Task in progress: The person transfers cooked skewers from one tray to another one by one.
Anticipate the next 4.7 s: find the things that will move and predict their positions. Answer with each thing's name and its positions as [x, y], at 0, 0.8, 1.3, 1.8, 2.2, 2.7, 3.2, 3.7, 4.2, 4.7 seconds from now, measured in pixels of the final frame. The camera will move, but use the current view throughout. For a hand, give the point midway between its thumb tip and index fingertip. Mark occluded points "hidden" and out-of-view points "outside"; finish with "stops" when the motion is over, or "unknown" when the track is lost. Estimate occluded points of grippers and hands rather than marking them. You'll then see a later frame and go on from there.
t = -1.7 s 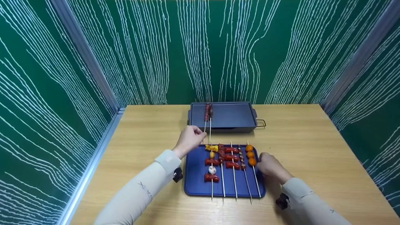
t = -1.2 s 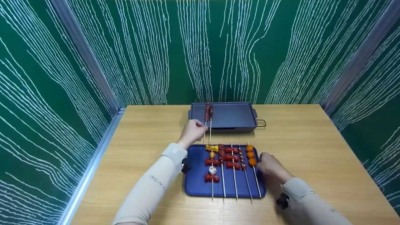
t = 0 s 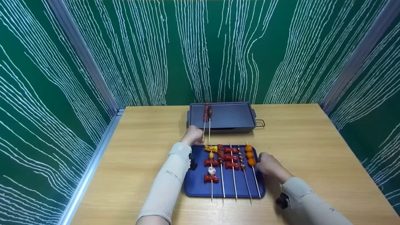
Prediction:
reddish meat chunk skewer: [205, 119] [205, 119] [205, 118] [203, 117] [201, 117] [200, 117] [198, 121] [194, 129] [193, 138] [195, 148]
left hand: [209, 132] [212, 130] [214, 131] [213, 130] [211, 130] [209, 134] [208, 140] [202, 148] [202, 159] [204, 169]

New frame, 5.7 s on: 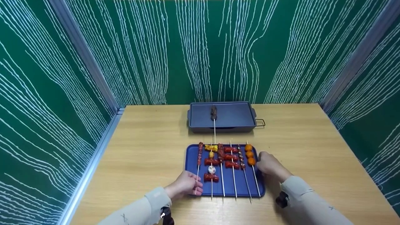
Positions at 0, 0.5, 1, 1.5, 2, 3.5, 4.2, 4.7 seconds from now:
left hand: [208, 182] [208, 184] [209, 185] [207, 181] [212, 155] [221, 132] [222, 131] [226, 129]

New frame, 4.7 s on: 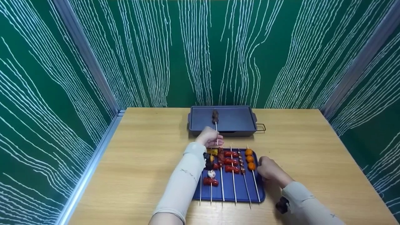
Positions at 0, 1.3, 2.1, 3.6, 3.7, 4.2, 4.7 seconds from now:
dark brown meat skewer: [216, 123] [208, 120] [200, 124] [194, 142] [194, 144] [193, 153] [193, 163]
left hand: [227, 133] [219, 136] [211, 142] [204, 163] [204, 165] [204, 175] [204, 185]

